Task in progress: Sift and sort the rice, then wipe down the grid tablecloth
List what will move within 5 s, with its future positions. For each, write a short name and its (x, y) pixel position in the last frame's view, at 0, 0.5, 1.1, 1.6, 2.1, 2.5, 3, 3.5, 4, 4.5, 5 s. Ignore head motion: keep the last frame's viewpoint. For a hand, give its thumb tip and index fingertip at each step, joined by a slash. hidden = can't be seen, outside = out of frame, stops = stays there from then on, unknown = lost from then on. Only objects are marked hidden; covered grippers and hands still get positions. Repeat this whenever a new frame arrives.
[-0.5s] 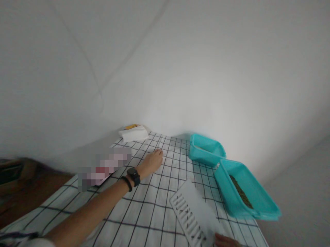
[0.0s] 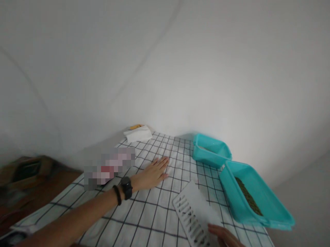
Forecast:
teal tub of white rice: (212, 150) (212, 150) (212, 150) (212, 150) (212, 150) (212, 150) (212, 150) (212, 147) (218, 146) stops
left hand: (167, 175)/(171, 164) (157, 159)/(161, 152) (150, 161)/(158, 163) (148, 164)/(158, 163) (174, 154)/(174, 156) (201, 143)/(201, 142) (184, 158)/(186, 150) (206, 152)/(205, 147) (201, 156)/(201, 150) (176, 160)/(177, 157) (190, 161)/(192, 151)

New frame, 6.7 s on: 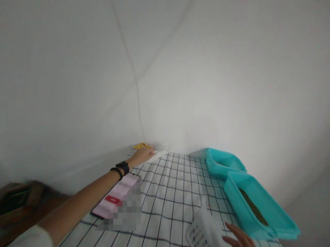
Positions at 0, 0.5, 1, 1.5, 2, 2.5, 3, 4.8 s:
white slotted plastic sieve plate: (207, 229) outside outside outside stops
yellow cloth: (141, 146) (148, 150) (148, 138) (193, 215) (187, 204) (191, 172) hidden (216, 233)
white paper tissue: (157, 154) (159, 162) (159, 162) (159, 162) (166, 162) (150, 157) (139, 157) hidden
left hand: (156, 155)/(156, 151) (151, 152)/(150, 149) (150, 138)/(149, 136) (186, 211)/(192, 209) (161, 180)/(169, 168) (151, 168)/(152, 162) (140, 168)/(142, 163) unknown

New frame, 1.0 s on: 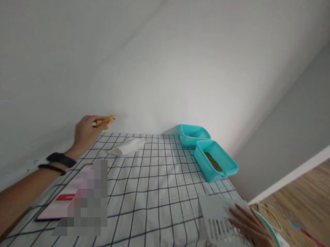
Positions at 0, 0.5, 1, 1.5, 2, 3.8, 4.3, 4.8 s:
white slotted plastic sieve plate: (224, 218) (223, 202) stops
yellow cloth: (105, 121) (164, 184) (161, 176) (164, 148) hidden (186, 189) (124, 207) (126, 209)
white paper tissue: (127, 146) (127, 146) (135, 145) (115, 144) (101, 146) hidden (119, 139) (114, 144)
smartphone with pink screen: (71, 192) (71, 192) (71, 192) (71, 192) (71, 192) (71, 192) (71, 192) (78, 192)
left hand: (108, 122)/(107, 120) (159, 182)/(164, 179) (132, 163)/(139, 150) (119, 155)/(119, 149) (104, 158)/(107, 151) unknown
right hand: (237, 231)/(226, 216) (180, 202)/(178, 178) (163, 189)/(159, 171) (154, 164)/(151, 159) unknown

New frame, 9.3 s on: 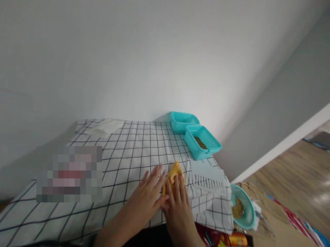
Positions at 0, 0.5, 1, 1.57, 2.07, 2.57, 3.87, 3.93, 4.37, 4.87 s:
white slotted plastic sieve plate: (208, 176) (211, 174) (187, 155) (146, 171) (171, 162) (195, 172) stops
yellow cloth: (173, 178) (169, 173) (179, 183) (211, 167) (159, 192) (156, 182) (161, 140) (161, 138) (129, 154) (4, 222)
left hand: (167, 195)/(170, 172) (206, 186)/(211, 175) (180, 162)/(185, 159) (126, 183)/(141, 176) (160, 167)/(166, 163) (153, 167)/(159, 159) (86, 229)/(115, 199) (87, 228)/(115, 198) (51, 239)/(71, 211) outside/(1, 233)
right hand: (161, 199)/(164, 179) (160, 209)/(160, 194) (184, 198)/(179, 181) (207, 178)/(203, 167) (145, 229)/(146, 193) (151, 213)/(145, 187) unknown

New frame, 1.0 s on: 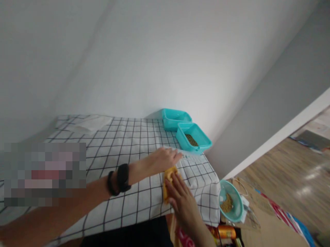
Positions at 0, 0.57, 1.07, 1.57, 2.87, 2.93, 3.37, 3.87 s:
white slotted plastic sieve plate: (178, 152) (135, 169) (161, 160) (186, 170) stops
yellow cloth: (169, 181) (202, 164) (148, 190) (145, 180) (152, 137) (152, 136) (117, 152) outside
left hand: (169, 160)/(175, 157) (112, 183)/(129, 175) (149, 165)/(156, 161) (142, 166)/(148, 157) (66, 232)/(100, 199) (67, 231)/(100, 198) (23, 245)/(48, 214) outside
right hand: (173, 195)/(169, 179) (198, 176)/(194, 164) (130, 228)/(134, 191) (138, 212)/(133, 186) unknown

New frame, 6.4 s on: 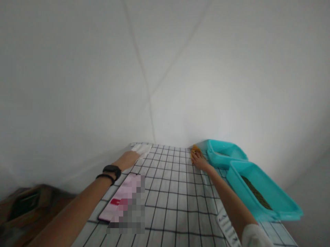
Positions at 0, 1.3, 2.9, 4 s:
yellow cloth: hidden (133, 157) hidden (193, 219)
white paper tissue: (142, 150) (134, 149) (142, 153) (146, 157)
left hand: (141, 163)/(140, 160) (129, 157)/(127, 151) (142, 164)/(143, 159) (157, 166)/(157, 159)

